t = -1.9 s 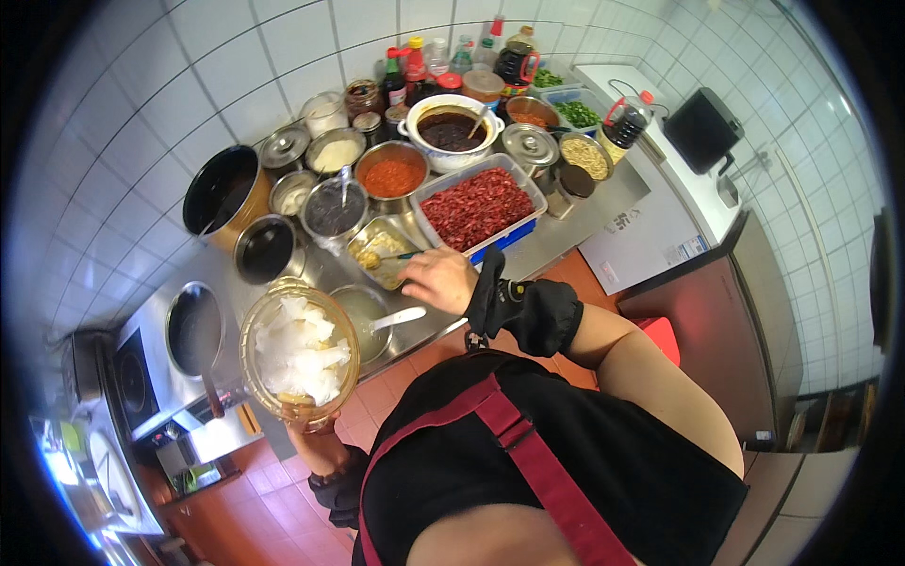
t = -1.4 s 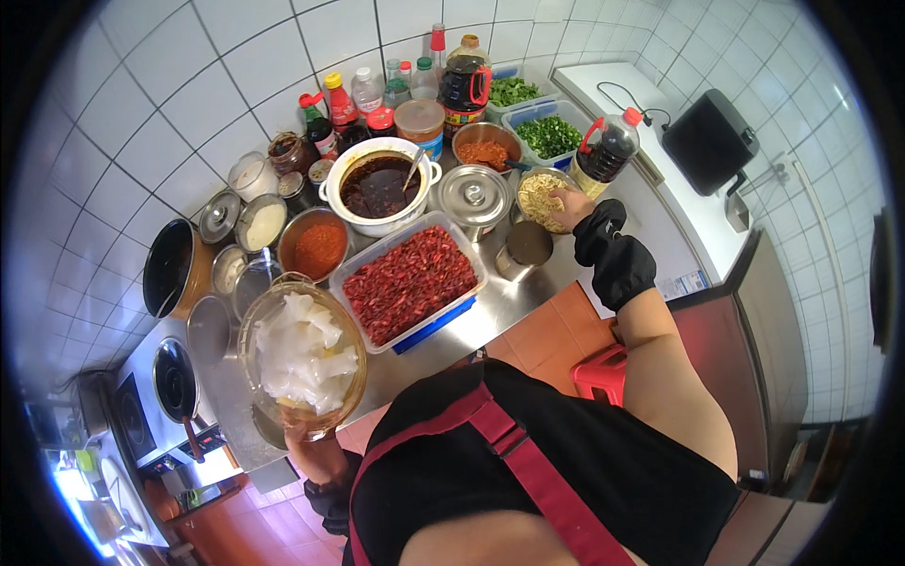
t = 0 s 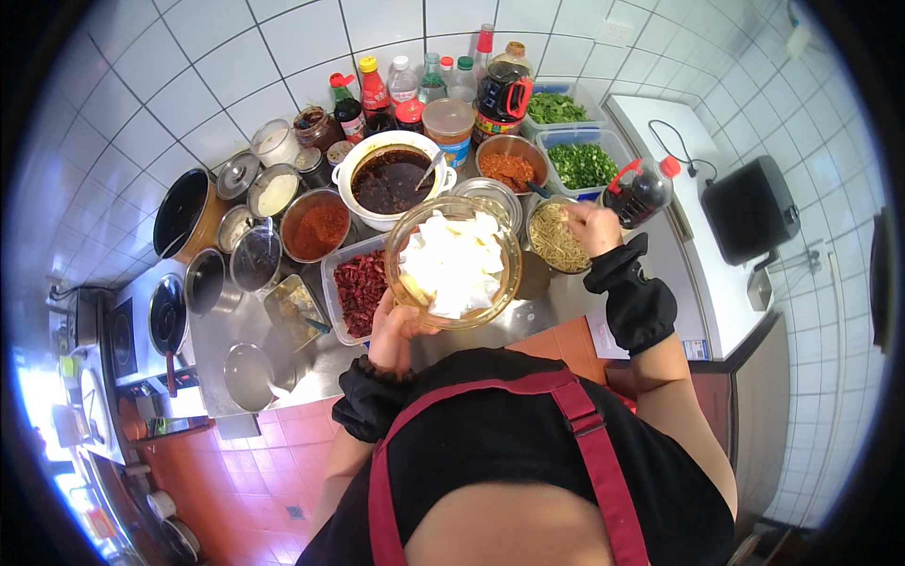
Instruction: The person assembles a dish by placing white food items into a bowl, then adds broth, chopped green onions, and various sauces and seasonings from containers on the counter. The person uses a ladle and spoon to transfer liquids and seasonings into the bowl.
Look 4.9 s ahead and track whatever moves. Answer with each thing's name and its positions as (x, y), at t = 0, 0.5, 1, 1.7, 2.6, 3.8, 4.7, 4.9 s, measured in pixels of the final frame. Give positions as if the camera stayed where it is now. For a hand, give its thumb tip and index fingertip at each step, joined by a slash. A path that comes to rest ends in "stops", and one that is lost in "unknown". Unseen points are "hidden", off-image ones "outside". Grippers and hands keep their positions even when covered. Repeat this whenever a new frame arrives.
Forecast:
amber glass bowl of white food: (452, 262) (478, 246) (460, 238) (456, 227) (473, 226) (476, 218) (455, 213) (454, 210)
pinch of pale yellow strips: (570, 212) (506, 217) (474, 214) (469, 203) (495, 205) (499, 198) (473, 194) (472, 189)
pinch of chopped green onions: hidden hidden (556, 161) (557, 142) (468, 213) (472, 204) (442, 206) (442, 201)
bunch of cilantro leaves: hidden hidden hidden hidden hidden hidden (548, 109) (555, 89)
left hand: (412, 306)/(418, 276) (440, 293)/(440, 264) (424, 292)/(425, 262) (421, 274)/(418, 245) (439, 271)/(437, 242) (442, 262)/(440, 231) (424, 259)/(414, 232) (424, 257)/(418, 230)
right hand: (566, 220)/(564, 207) (524, 209)/(516, 198) (556, 169)/(553, 155) (554, 149)/(552, 143) (555, 149)/(553, 141) (545, 155)/(541, 148) (549, 107)/(549, 103) (561, 89)/(560, 84)

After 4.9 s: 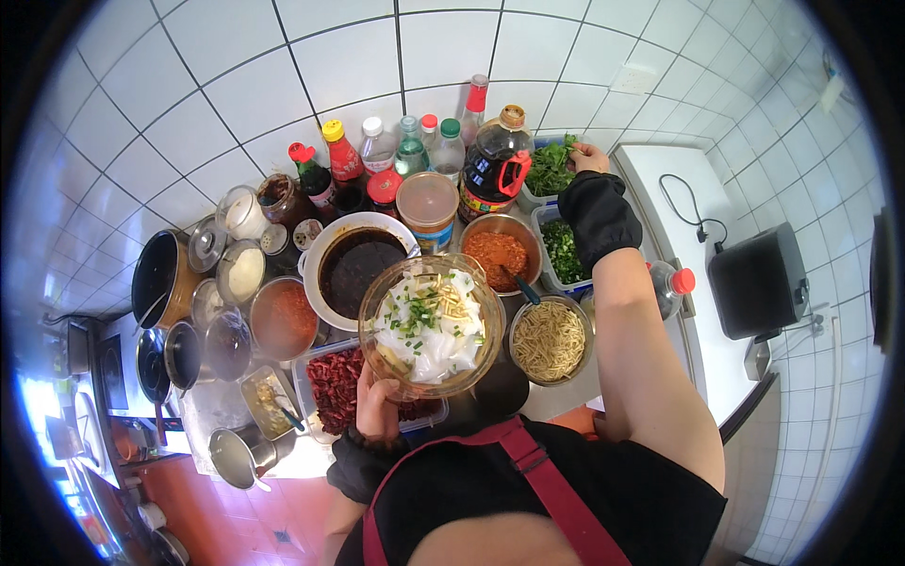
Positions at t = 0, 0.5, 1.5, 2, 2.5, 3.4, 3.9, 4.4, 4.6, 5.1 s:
amber glass bowl of white food: (431, 324) (441, 331) (409, 385) (333, 398) (226, 445) (197, 470) (190, 490) stops
large soy sauce bottle with red handle and gold top: (496, 163) (496, 163) (496, 163) (535, 143) (507, 153) (327, 231) (232, 349) (238, 352) stops
pinch of pale yellow strips: (452, 300) (463, 306) (438, 367) (356, 375) (219, 416) (188, 448) (180, 470) stops
pinch of chopped green onions: (419, 313) (432, 314) (395, 386) (313, 407) (218, 464) (195, 484) (192, 502) stops
bunch of cilantro leaves: (564, 150) (561, 160) (382, 380) (309, 372) (197, 439) (176, 467) (174, 489) stops
left hand: (393, 382)/(391, 340) (403, 383)/(403, 343) (370, 432)/(370, 391) (307, 462)/(300, 419) (241, 510)/(227, 481) (218, 524)/(205, 501) (214, 535)/(199, 515) stops
right hand: (570, 150)/(570, 144) (579, 160)/(577, 146) (420, 373)/(409, 361) (569, 149)/(570, 139) (568, 126)/(532, 122) (284, 155)/(296, 159) (177, 338)/(206, 325) (179, 349)/(206, 327) (184, 348)/(209, 326) (187, 351)/(215, 330)

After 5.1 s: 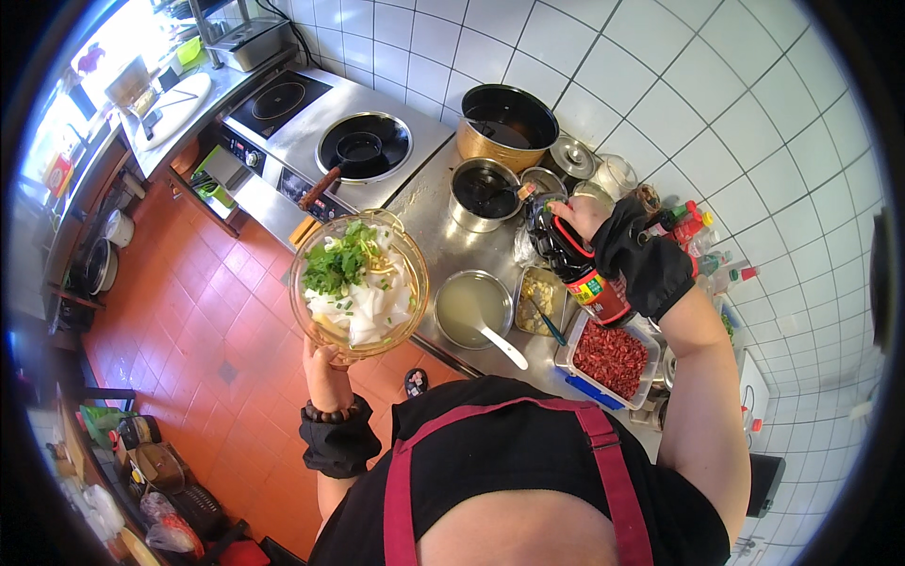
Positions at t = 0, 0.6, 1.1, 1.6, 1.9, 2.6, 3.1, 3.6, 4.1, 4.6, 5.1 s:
amber glass bowl of white food: (359, 283) (360, 282) (359, 281) (359, 281) (359, 281) (360, 279) (359, 281) (360, 278) (369, 267) (432, 253) (467, 250)
large soy sauce bottle with red handle and gold top: (573, 256) (575, 259) (575, 260) (577, 262) (577, 262) (577, 262) (577, 260) (581, 238) (660, 225) (757, 292) (742, 305)
bunch of cilantro leaves: (339, 259) (339, 256) (338, 257) (337, 255) (338, 255) (338, 254) (337, 256) (339, 253) (356, 227) (416, 227) (443, 229)
left hand: (329, 346)/(324, 313) (330, 344)/(326, 310) (330, 344)/(325, 309) (329, 343)/(325, 309) (329, 344)/(324, 310) (330, 344)/(325, 308) (329, 344)/(325, 308) (328, 342)/(324, 306) (326, 323)/(325, 288) (390, 306)/(384, 278) (445, 315)/(435, 284)
right hand: (547, 205)/(571, 220) (551, 208)/(573, 221) (551, 209)/(574, 223) (549, 213)/(574, 226) (549, 213)/(574, 227) (552, 213)/(576, 228) (552, 207)/(576, 224) (579, 178)/(586, 203) (719, 185)/(705, 212) (795, 301)/(790, 292) (773, 314)/(770, 295)

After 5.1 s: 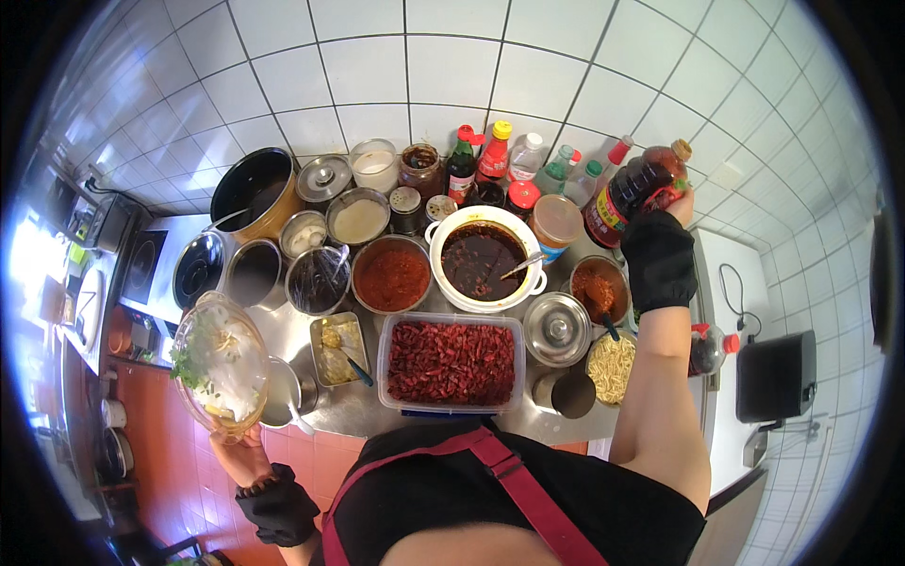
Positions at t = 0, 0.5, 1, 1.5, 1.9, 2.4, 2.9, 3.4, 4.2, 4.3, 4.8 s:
amber glass bowl of white food: (221, 364) (215, 359) (203, 370) (195, 384) (195, 387) (196, 392) stops
large soy sauce bottle with red handle and gold top: (635, 194) (617, 212) (593, 210) stops
small metal ladle: hidden hidden hidden hidden (282, 256) (261, 274) (281, 268) (280, 257) (268, 259) (280, 264) (264, 273)
pinch of pale yellow strips: hidden (213, 332) (206, 347) (199, 362) (199, 366) (199, 371) stops
pinch of chopped green onions: hidden hidden (193, 384) (189, 395) (190, 399) (191, 404) stops
bunch of cilantro leaves: (191, 364) (187, 350) (181, 360) (179, 369) (181, 373) (181, 380) stops
left hand: (218, 426)/(217, 400) (213, 422)/(211, 395) (201, 424)/(199, 403) (189, 432)/(187, 407) (191, 434)/(190, 411) (194, 439)/(192, 416) (197, 443)/(196, 420) stops
right hand: (683, 182)/(666, 160) (655, 195)/(638, 181) (451, 218)/(446, 214) (248, 291)/(253, 287) (276, 244)/(285, 241) (260, 264)/(263, 261) (287, 260)/(294, 261) (302, 241)/(299, 244) (279, 258)/(279, 254) (285, 259)/(287, 254) (265, 265)/(265, 263)

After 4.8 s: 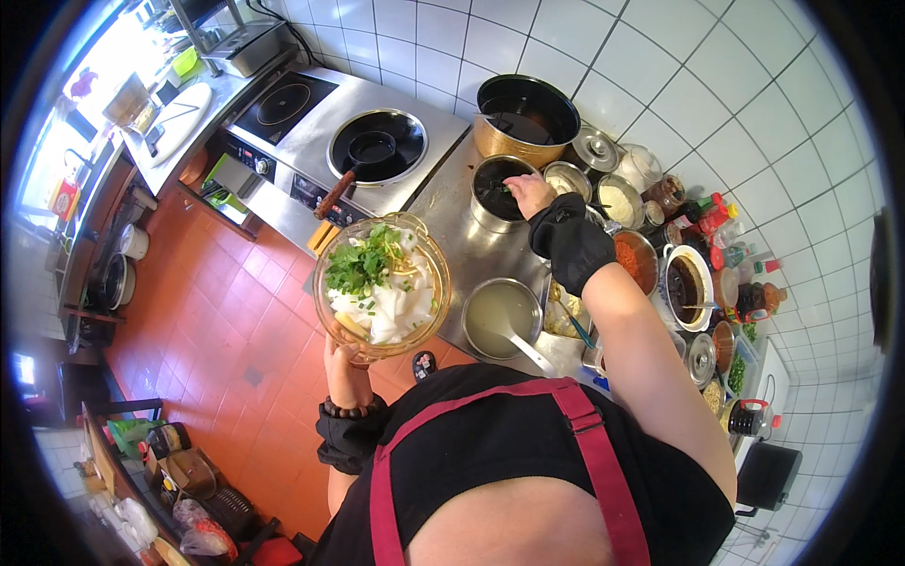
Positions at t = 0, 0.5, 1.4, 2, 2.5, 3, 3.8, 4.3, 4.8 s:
small metal ladle: (501, 191) (516, 205) (501, 195) (529, 210) (531, 180) (535, 196) (517, 191) (511, 201) (525, 199)
pinch of pale yellow strips: (404, 262) (404, 263) (405, 261) (417, 266) (423, 265) (420, 265) stops
left hand: (350, 345)/(348, 311) (352, 346)/(349, 312) (354, 344)/(351, 310) (360, 338)/(354, 305) (363, 338)/(358, 306) (364, 339)/(357, 308) (364, 339)/(359, 307) (365, 335)/(359, 305) (363, 331)/(361, 301)
right hand: (511, 185)/(506, 183) (529, 199)/(523, 200) (507, 191)/(502, 187) (546, 197)/(543, 203) (564, 180)/(555, 178) (562, 195)/(554, 191) (526, 188)/(524, 184) (518, 199)/(516, 199) (535, 195)/(535, 192)

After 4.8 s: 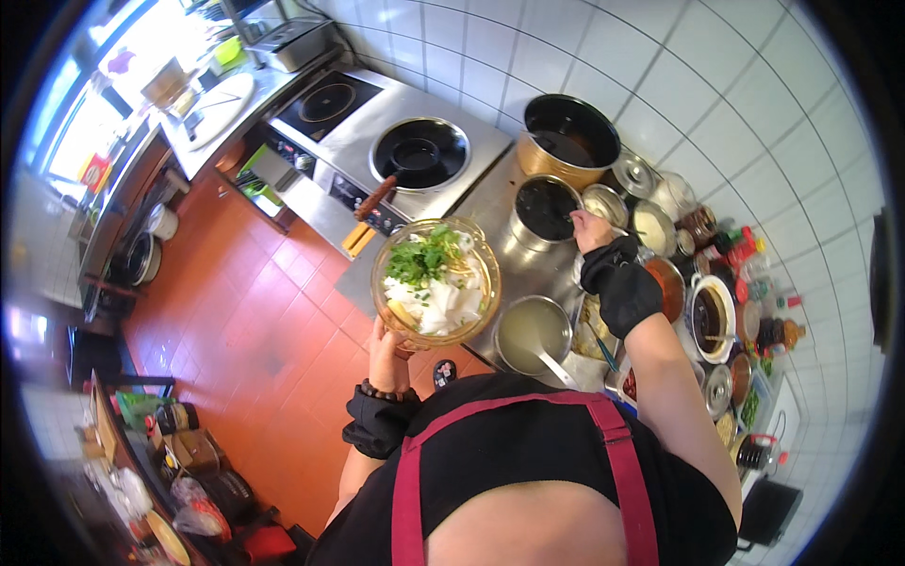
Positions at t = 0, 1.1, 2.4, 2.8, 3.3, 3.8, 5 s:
amber glass bowl of white food: (436, 280) (451, 262) (467, 247) (481, 252) (479, 253) (467, 249) (474, 246)
small metal ladle: (563, 218) (571, 214) (548, 246) (500, 237) (536, 234) (562, 232) (547, 229)
pinch of pale yellow strips: (461, 266) (476, 249) (488, 237) hidden hidden hidden hidden
pinch of chopped green onions: (420, 290) (435, 267) (455, 250) hidden hidden hidden hidden
bunch of cilantro leaves: (423, 255) (438, 238) (457, 224) (467, 231) (466, 228) (458, 227) (463, 221)
left hand: (400, 331)/(400, 301) (414, 306)/(420, 279) (434, 282)/(439, 262) (444, 288)/(450, 264) (442, 288)/(447, 266) (433, 286)/(438, 265) (439, 281)/(445, 258)
right hand: (573, 215)/(573, 212) (595, 227)/(588, 219) (602, 251)/(589, 245) (546, 243)/(533, 237) (576, 253)/(566, 242) (580, 236)/(576, 231) (588, 233)/(577, 227)

